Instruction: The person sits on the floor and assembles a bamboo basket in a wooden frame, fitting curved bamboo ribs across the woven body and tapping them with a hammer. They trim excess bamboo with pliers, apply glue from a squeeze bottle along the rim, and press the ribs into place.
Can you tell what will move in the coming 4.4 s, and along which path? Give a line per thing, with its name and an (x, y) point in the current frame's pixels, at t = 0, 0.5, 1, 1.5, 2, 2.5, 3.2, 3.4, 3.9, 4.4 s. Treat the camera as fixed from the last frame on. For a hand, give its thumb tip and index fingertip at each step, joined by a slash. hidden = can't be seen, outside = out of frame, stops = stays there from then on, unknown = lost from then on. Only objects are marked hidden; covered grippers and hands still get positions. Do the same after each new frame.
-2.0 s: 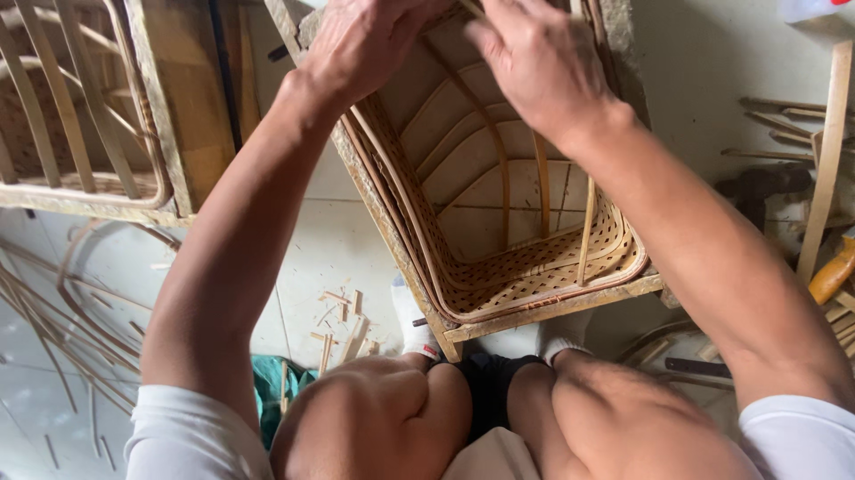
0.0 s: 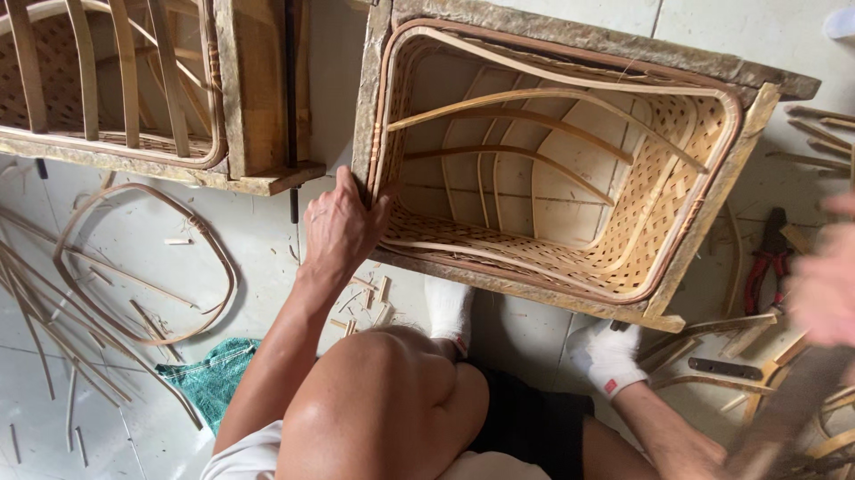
woven basket in wooden frame: (550, 163) (557, 165) (569, 159) (564, 141) (563, 154) (561, 148) (572, 146) (566, 149) (511, 171) (491, 166)
ball-peen hammer: (788, 407) (429, 266) (459, 257) (427, 136) (489, 84) (511, 166) (403, 245) (386, 266) (624, 291) (771, 259)
left hand: (388, 194)/(356, 192) (384, 196)/(356, 187) (392, 188)/(360, 173) (414, 151)/(378, 125) (418, 147)/(386, 135) (434, 142)/(389, 123) (423, 138)/(382, 117) (425, 139)/(384, 129) (384, 178)/(355, 184) (535, 301)/(550, 239)
right hand: (837, 232)/(764, 223) (451, 195)/(416, 227) (454, 187)/(428, 226) (421, 140)/(435, 129) (457, 54)/(475, 73) (510, 184)/(510, 176) (420, 265)/(407, 220) (405, 280)/(394, 231) (658, 310)/(639, 264) (751, 256)/(742, 255)

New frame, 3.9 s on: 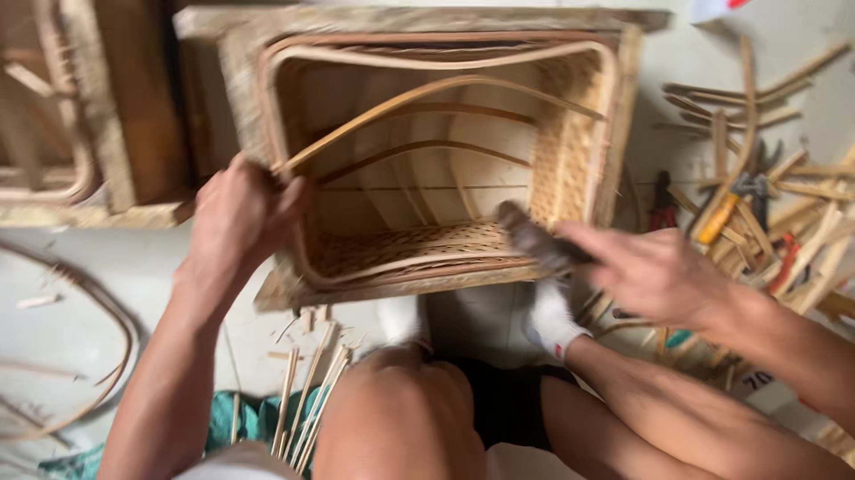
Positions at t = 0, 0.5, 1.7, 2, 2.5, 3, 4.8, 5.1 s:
woven basket in wooden frame: (434, 157) (419, 153) (429, 158) (446, 149) (408, 157) (380, 165) (434, 130) (432, 132)
ball-peen hammer: (561, 253) (673, 201) (611, 169) (607, 165) (610, 173) (624, 186) stops
thin curved bamboo rib: (748, 113) (748, 113) (748, 113) (748, 113) (748, 113) (771, 88) (492, 67) (485, 66)
left hand: (305, 181)/(270, 192) (484, 280)/(489, 216) (513, 69)/outside (529, 55)/outside (520, 60)/outside (438, 84)/(382, 28) (297, 188)/(267, 173) (295, 187)/(266, 170)
right hand: (590, 264)/(568, 226) (651, 203)/(642, 204) (592, 186)/(607, 165) (586, 185)/(601, 162) (591, 190)/(607, 162) (712, 112)/(717, 100) (296, 89)/(293, 90) (295, 91)/(293, 94)

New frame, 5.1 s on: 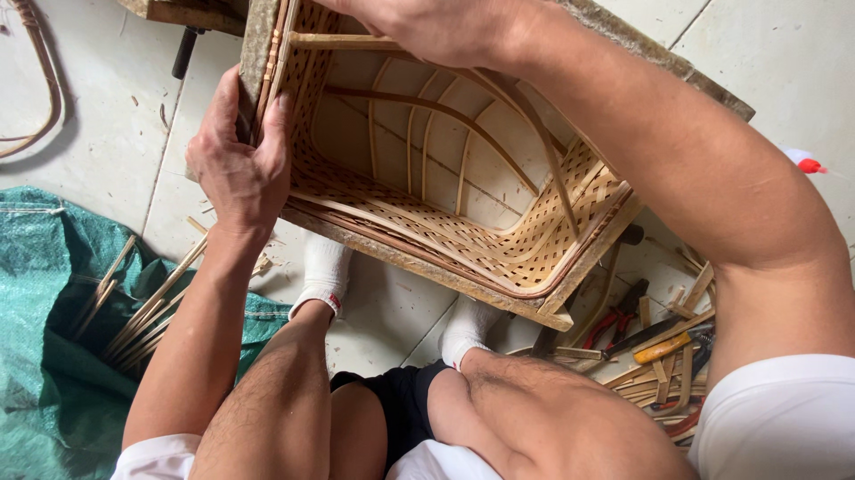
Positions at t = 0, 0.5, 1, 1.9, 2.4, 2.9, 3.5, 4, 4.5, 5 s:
woven basket in wooden frame: (448, 133) (465, 137) (479, 117) (418, 125) (363, 105) (439, 134) (475, 147) (485, 119) (493, 119) (463, 144)
thin curved bamboo rib: (521, 107) (520, 92) (513, 80) (498, 133) stops
thin curved bamboo rib: hidden hidden hidden hidden (735, 290) (817, 325) (510, 162) (485, 138) (492, 139) (465, 144)
left hand: (278, 100)/(256, 65) (280, 95)/(251, 55) (293, 74)/(260, 12) (255, 121)/(232, 83) (215, 116)/(211, 119) (267, 113)/(232, 73) (288, 123)/(253, 79) (297, 99)/(273, 54) (293, 117)/(299, 76) (290, 148)/(242, 98)
right hand: (321, 6)/(322, 8) (325, 20)/(302, 10) (332, 59)/(309, 29) (561, 108)/(584, 76) (759, 251)/(777, 247) (854, 160)/(818, 145) (352, 84)/(332, 54) (343, 106)/(315, 75) (344, 112)/(323, 87) (339, 136)/(331, 80)

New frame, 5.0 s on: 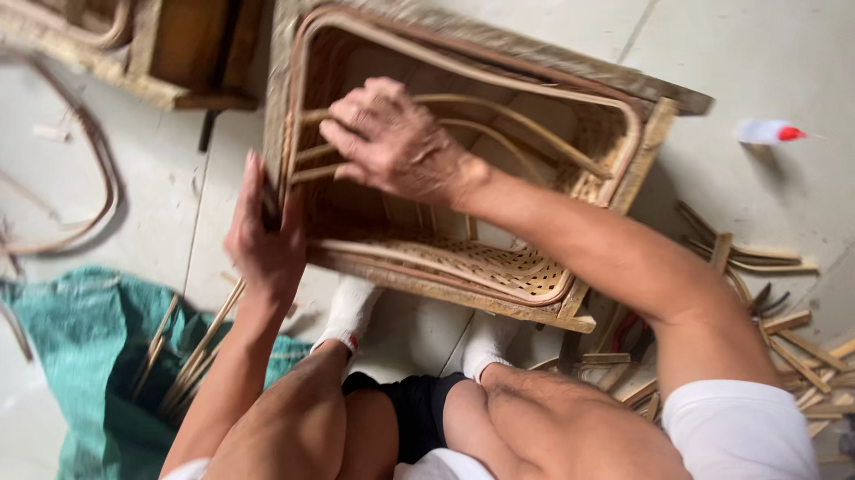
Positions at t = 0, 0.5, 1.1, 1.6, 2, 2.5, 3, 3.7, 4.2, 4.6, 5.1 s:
woven basket in wooden frame: (454, 167) (444, 182) (415, 176) (432, 178) (430, 176) (427, 173) (427, 177) (459, 188) (450, 183) (443, 180) (432, 178)
thin curved bamboo rib: (448, 163) (468, 193) stops
short curved bamboo rib: hidden hidden (758, 275) (745, 261) (722, 292) (609, 250) (610, 248) (605, 240) (612, 240) (600, 237) (619, 230)
left hand: (296, 192)/(251, 155) (539, 125)/(516, 28) (517, 121)/(481, 61) (537, 117)/(500, 49) unknown
right hand: (334, 173)/(319, 126) (751, 230)/(789, 197) (662, 268)/(681, 253) (704, 223)/(704, 211) (808, 236)/(798, 222) (646, 167)/(654, 137) (639, 187)/(661, 158) (602, 177)/(623, 142) (600, 182)/(618, 146) (573, 193)/(586, 159) (706, 240)/(740, 227)

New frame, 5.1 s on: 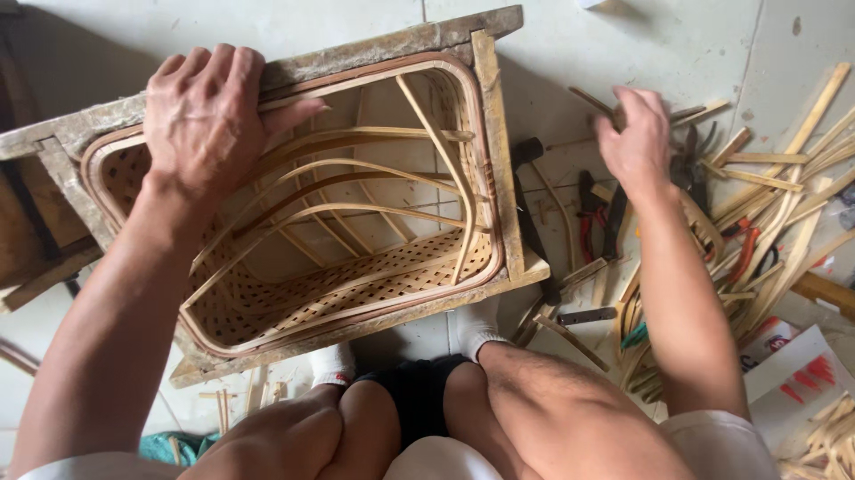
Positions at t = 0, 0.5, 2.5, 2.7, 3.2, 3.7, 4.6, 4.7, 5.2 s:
woven basket in wooden frame: (307, 200) (329, 196) (311, 198) (315, 208) (312, 189) (260, 222) (260, 222) (273, 215) (316, 192)
short curved bamboo rib: (641, 120) (582, 179) (404, 183) stops
short curved bamboo rib: hidden hidden hidden hidden (634, 112) (411, 194) (340, 185) (336, 184) (339, 198)
left hand: (311, 118)/(245, 81) (330, 112)/(281, 49) (328, 95)/(275, 31) (289, 121)/(230, 58) (232, 117)/(179, 110) (328, 277)/(291, 228) (255, 169)/(210, 120) unknown
right hand: (596, 108)/(617, 77) (613, 68)/(583, 75) (364, 148)/(361, 101) (487, 119)/(497, 84) (587, 107)/(596, 112) (412, 84)/(394, 65) (303, 121)/(291, 80) (297, 129)/(283, 87) (288, 149)/(283, 107)

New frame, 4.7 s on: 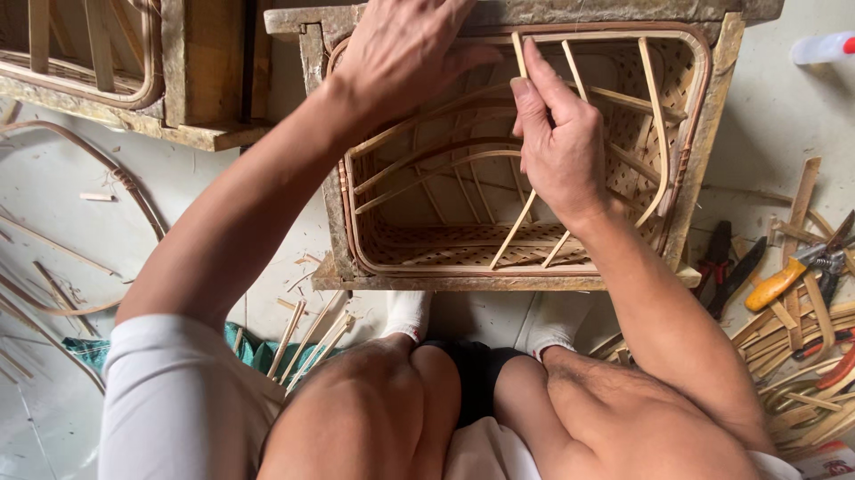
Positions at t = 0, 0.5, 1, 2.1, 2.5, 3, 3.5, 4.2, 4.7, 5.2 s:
woven basket in wooden frame: (506, 156) (494, 155) (484, 158) (436, 145) (441, 145) (479, 147) (533, 152) (559, 153) (548, 157) (546, 168)
short curved bamboo rib: (532, 153) (522, 168) (561, 173) stops
short curved bamboo rib: hidden hidden hidden hidden (808, 356) (804, 363) (783, 297) (501, 176) (486, 160) (475, 195)
right hand: (516, 88)/(522, 45) (496, 104)/(507, 64) outside outside (836, 321)/(836, 314) (779, 371)/(777, 369) (847, 168)/(809, 145) (485, 94)/(498, 57) (467, 109)/(471, 67) (445, 130)/(444, 94)

